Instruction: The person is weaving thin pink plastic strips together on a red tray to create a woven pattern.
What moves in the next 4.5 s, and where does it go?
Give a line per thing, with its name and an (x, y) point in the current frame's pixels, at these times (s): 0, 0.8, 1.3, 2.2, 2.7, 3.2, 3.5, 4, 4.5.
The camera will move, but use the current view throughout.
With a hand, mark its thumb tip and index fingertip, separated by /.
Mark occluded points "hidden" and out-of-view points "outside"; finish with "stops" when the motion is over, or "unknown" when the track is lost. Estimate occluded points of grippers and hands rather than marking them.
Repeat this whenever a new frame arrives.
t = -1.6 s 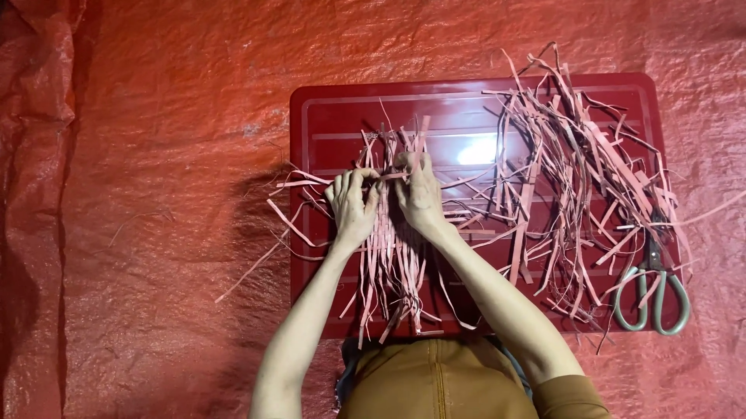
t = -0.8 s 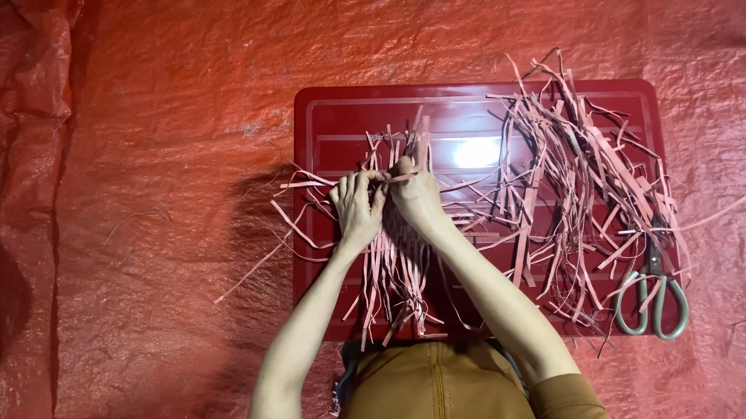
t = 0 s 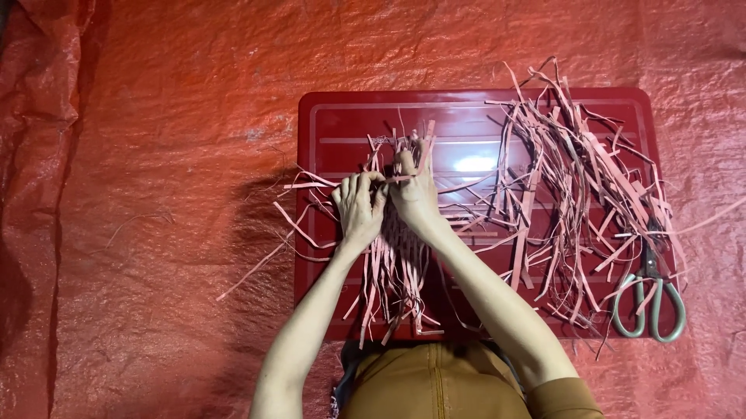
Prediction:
left hand: (386, 188)/(381, 183) (384, 187)/(378, 182) (386, 187)/(381, 182) (389, 195)/(386, 183) (386, 193)/(386, 183) (394, 188)/(398, 177) (395, 187)/(399, 176) (389, 189)/(390, 181) (388, 188)/(388, 181)
right hand: (384, 182)/(398, 162) (396, 167)/(396, 160) (421, 199)/(426, 194) (405, 190)/(396, 166) (405, 215)/(402, 203) (412, 215)/(401, 190) (413, 207)/(403, 187) (405, 199)/(405, 181) (401, 189)/(403, 173)

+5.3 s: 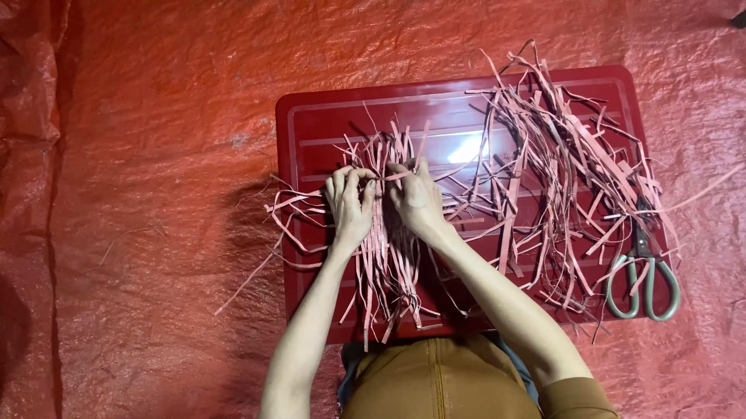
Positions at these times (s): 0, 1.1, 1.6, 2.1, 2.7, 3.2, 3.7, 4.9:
left hand: (372, 182)/(371, 178) (371, 177)/(369, 175) (372, 189)/(372, 185) (376, 190)/(378, 181) (390, 183)/(391, 178) (373, 178)/(379, 177) (377, 183)/(380, 181) (381, 190)/(384, 181)
right hand: (393, 192)/(386, 170) (398, 195)/(390, 190) (403, 197)/(397, 170) (399, 209)/(391, 181) (407, 206)/(399, 194) (406, 188)/(396, 172) (399, 173)/(393, 154) (394, 164)/(401, 148)

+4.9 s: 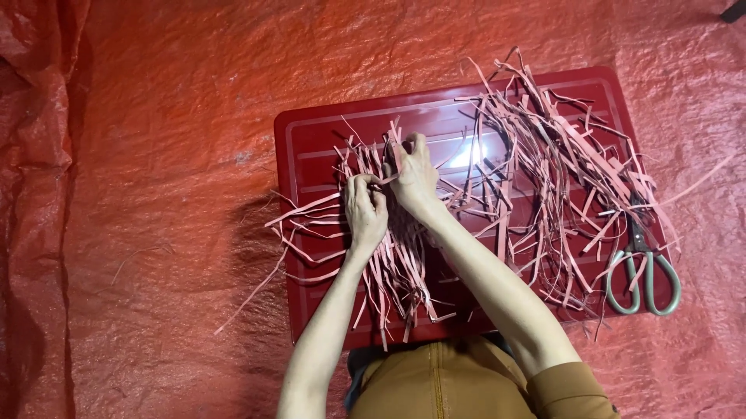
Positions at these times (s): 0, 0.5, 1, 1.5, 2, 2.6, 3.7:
left hand: (377, 193)/(378, 184) (378, 192)/(376, 183) (374, 186)/(375, 179) (365, 179)/(370, 178) (361, 179)/(368, 176) (389, 186)/(387, 176) (396, 180)/(393, 174)
right hand: (389, 169)/(395, 153) (391, 161)/(394, 155) (406, 181)/(405, 172) (404, 186)/(407, 188) (399, 193)/(393, 184) (418, 193)/(417, 168) (411, 197)/(402, 182)

